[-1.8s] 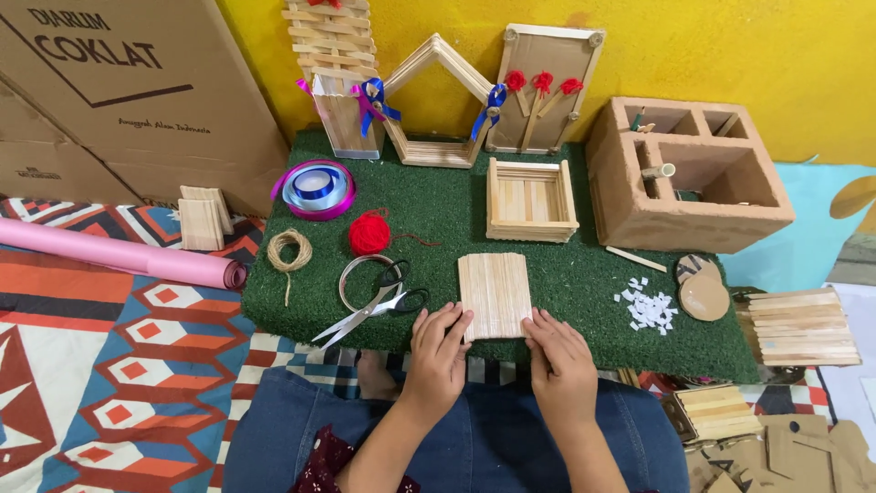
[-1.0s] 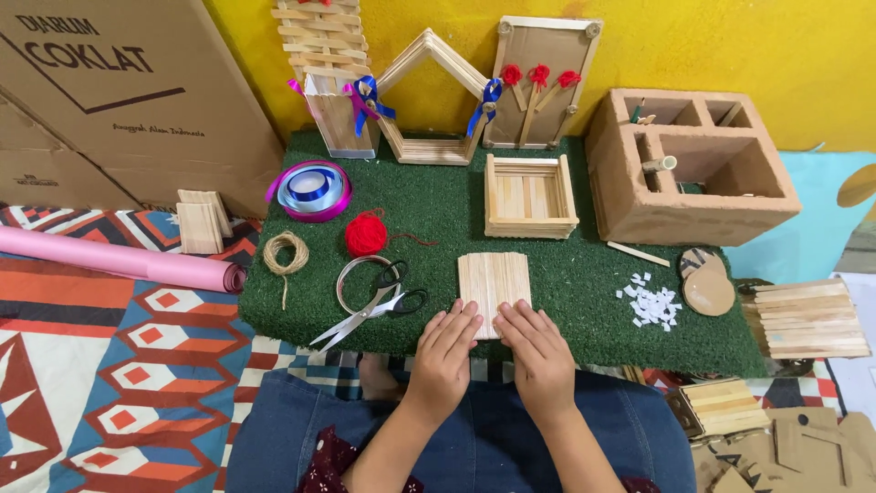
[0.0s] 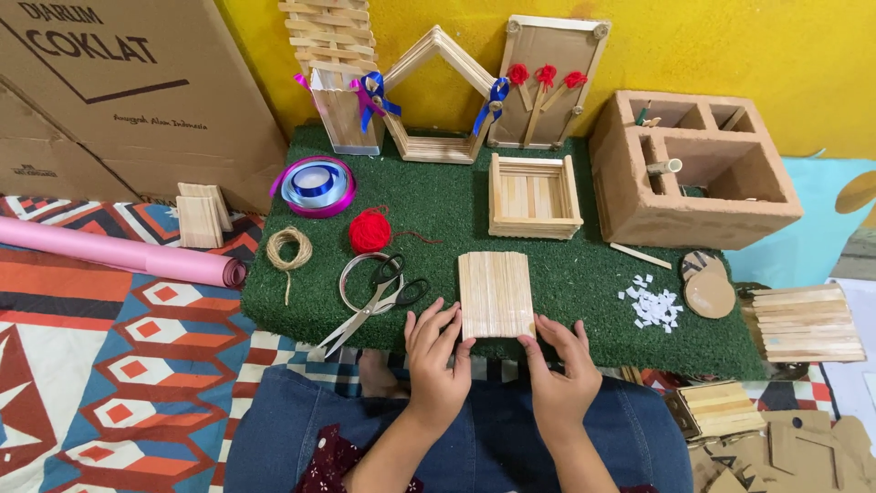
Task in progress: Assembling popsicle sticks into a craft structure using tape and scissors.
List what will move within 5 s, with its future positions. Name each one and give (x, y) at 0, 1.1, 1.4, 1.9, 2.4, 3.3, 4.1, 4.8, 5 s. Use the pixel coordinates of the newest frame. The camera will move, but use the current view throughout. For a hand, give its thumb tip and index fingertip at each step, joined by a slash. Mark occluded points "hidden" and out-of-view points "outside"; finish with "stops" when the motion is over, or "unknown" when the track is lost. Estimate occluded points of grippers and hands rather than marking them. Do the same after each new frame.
bundle of popsicle sticks: (495, 294) (499, 296) (491, 313) (496, 352) (489, 345) (487, 337) (489, 322) stops
left hand: (471, 339)/(466, 311) (471, 339)/(469, 322) (476, 354)/(443, 292) (495, 373)/(481, 338) (490, 364)/(477, 334) (490, 361)/(473, 333) (479, 349)/(468, 326) (486, 346)/(490, 337) (482, 346)/(493, 341)
right hand: (526, 340)/(542, 322) (522, 343)/(531, 323) (516, 378)/(531, 348) (514, 343)/(519, 317) (509, 320)/(505, 305) (506, 307)/(502, 293) (510, 291)/(511, 278) (506, 400)/(549, 297) (519, 379)/(518, 331)

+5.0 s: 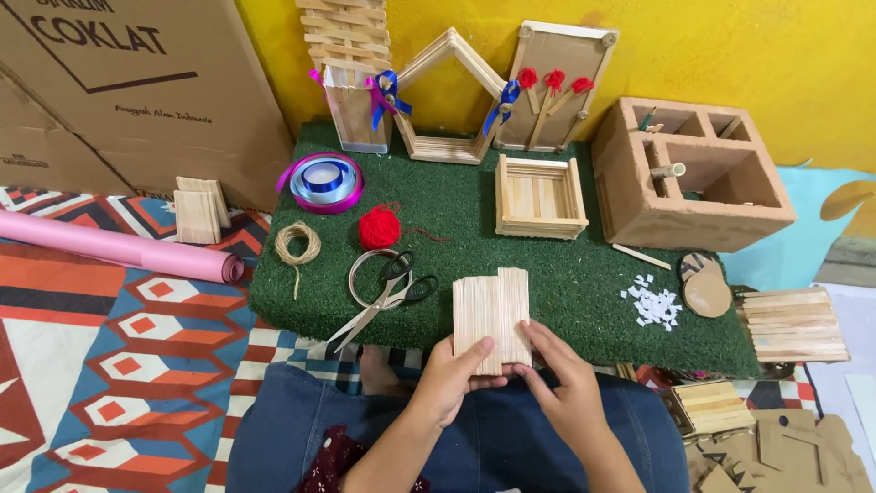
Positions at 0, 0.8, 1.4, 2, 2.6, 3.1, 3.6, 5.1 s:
left hand: (486, 342)/(496, 338) (493, 353)/(500, 348) (484, 351)/(491, 347) (486, 354)/(491, 350) (483, 349)/(487, 339) (507, 399)/(443, 295) (488, 371)/(477, 304) (481, 343)/(475, 316)
right hand: (522, 375)/(522, 328) (523, 370)/(528, 337) (522, 364)/(525, 342) (522, 377)/(513, 340) (521, 377)/(517, 340) (528, 364)/(528, 338) (514, 357)/(516, 334) (521, 319)/(524, 308)

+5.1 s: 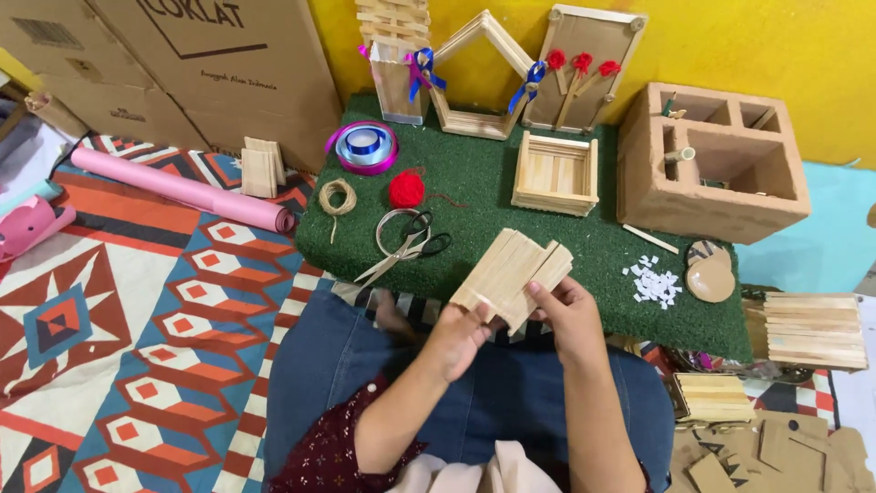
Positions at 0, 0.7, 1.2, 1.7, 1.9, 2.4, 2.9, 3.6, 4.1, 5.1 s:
bundle of popsicle sticks: (512, 279) (512, 282) (515, 275) (511, 276) (511, 277) (511, 279) (510, 278) (504, 285) (508, 308) (498, 290)
left hand: (489, 302)/(488, 280) (516, 312)/(500, 298) (517, 308)/(512, 295) (516, 319)/(521, 308) (520, 322)/(521, 303) (518, 323)/(517, 316) (519, 325)/(515, 315) (524, 311)/(518, 312) (522, 341)/(527, 340) (515, 325)/(520, 317)
right hand: (531, 287)/(535, 279) (530, 271)/(535, 278) (532, 264)/(535, 273) (533, 270)/(535, 274) (533, 272)/(534, 274) (532, 276)/(534, 277) (536, 281)/(539, 283) (536, 289)/(543, 280) (595, 250)/(596, 246) (529, 287)/(530, 283)

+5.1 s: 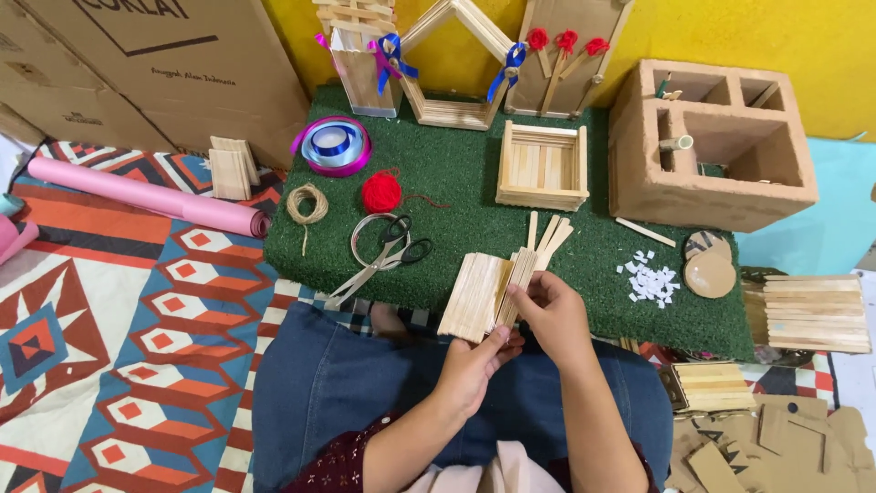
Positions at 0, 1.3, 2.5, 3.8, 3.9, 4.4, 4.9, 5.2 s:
bundle of popsicle sticks: (482, 294) (480, 301) (518, 270) (539, 246) (539, 246) (534, 251) (550, 243) (549, 247)
clear plastic wrapper: hidden hidden (524, 310) (492, 334) (475, 329) (489, 305) (506, 277) (486, 279)
left hand: (501, 332)/(507, 322) (488, 336)/(499, 320) (513, 293)/(522, 301) (489, 313)/(505, 322) (478, 318)/(495, 328) (486, 317)/(496, 317) (523, 289)/(537, 297) (504, 287)/(521, 294)
right hand: (514, 291)/(515, 286) (490, 307)/(507, 311) (549, 248)/(558, 258) (521, 262)/(499, 260) (516, 268)/(503, 255) (551, 256)/(578, 226) (536, 271)/(558, 243) (519, 271)/(554, 232)

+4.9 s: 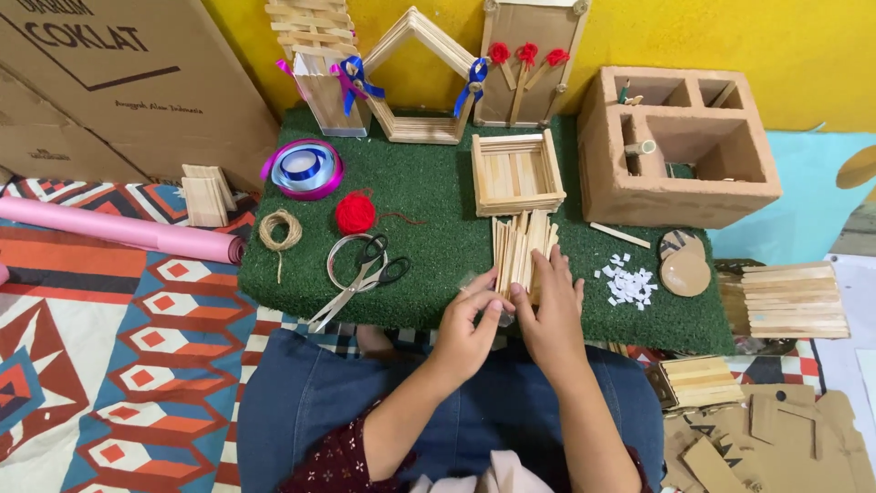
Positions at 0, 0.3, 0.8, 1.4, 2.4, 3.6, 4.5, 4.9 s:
black-handled scissors: (357, 282) (357, 282) (357, 282) (357, 282) (345, 281) (505, 384) (529, 423) (504, 416)
thin roll of tape: (356, 262) (356, 262) (356, 262) (356, 262) (356, 262) (356, 262) (461, 361) (456, 362)
clear plastic wrapper: (482, 292) (462, 294) (454, 315) (696, 296) (624, 269) stops
left hand: (499, 303)/(513, 310) (480, 301)/(498, 307) (478, 329)/(486, 329) (454, 382)/(453, 389) (458, 374)/(458, 382) (480, 452)/(466, 357) (468, 421)/(467, 407) (465, 417)/(465, 393)
right hand: (511, 283)/(533, 253) (495, 284)/(527, 243) (497, 305)/(516, 263) (689, 303)/(711, 289) (387, 287)/(366, 256) (491, 436)/(486, 383) (482, 410)/(507, 393) (478, 403)/(492, 399)

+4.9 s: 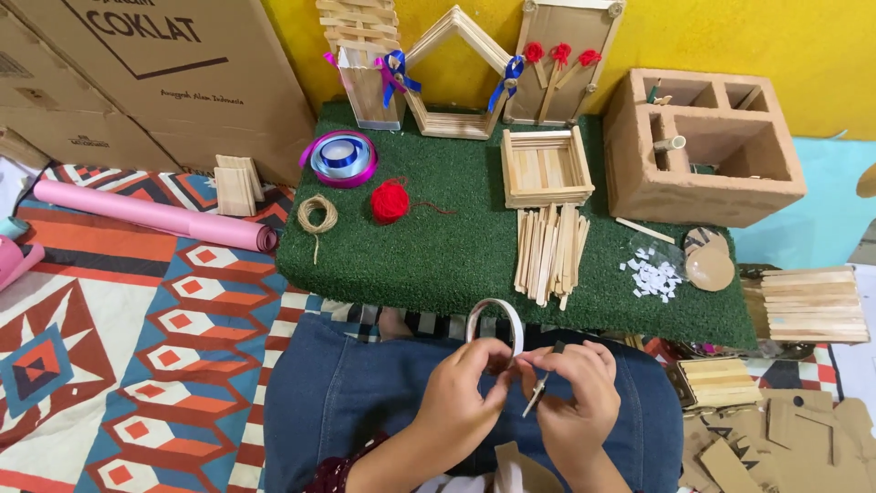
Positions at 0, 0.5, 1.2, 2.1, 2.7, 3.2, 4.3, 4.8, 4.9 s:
black-handled scissors: (545, 379) (584, 371) (553, 389) (539, 397) (470, 305) (419, 267) (425, 263) stops
thin roll of tape: (494, 334) (510, 362) (505, 360) (486, 368) (399, 355) (414, 357) (435, 350) (443, 356) (445, 359)
left hand: (507, 380)/(508, 357) (502, 381)/(512, 346) (503, 382)/(511, 350) (480, 392)/(495, 372) (380, 380)/(379, 353) (403, 365)/(407, 333) (439, 333)/(438, 293) (454, 348)/(463, 317) (456, 350)/(465, 321)
right hand: (519, 369)/(534, 362) (546, 392)/(580, 334) (542, 435)/(558, 388) (550, 426)/(549, 397) (491, 333)/(485, 296) (445, 293)/(439, 259) (579, 271)/(592, 265) (575, 270)/(592, 259) (582, 269)/(593, 260)

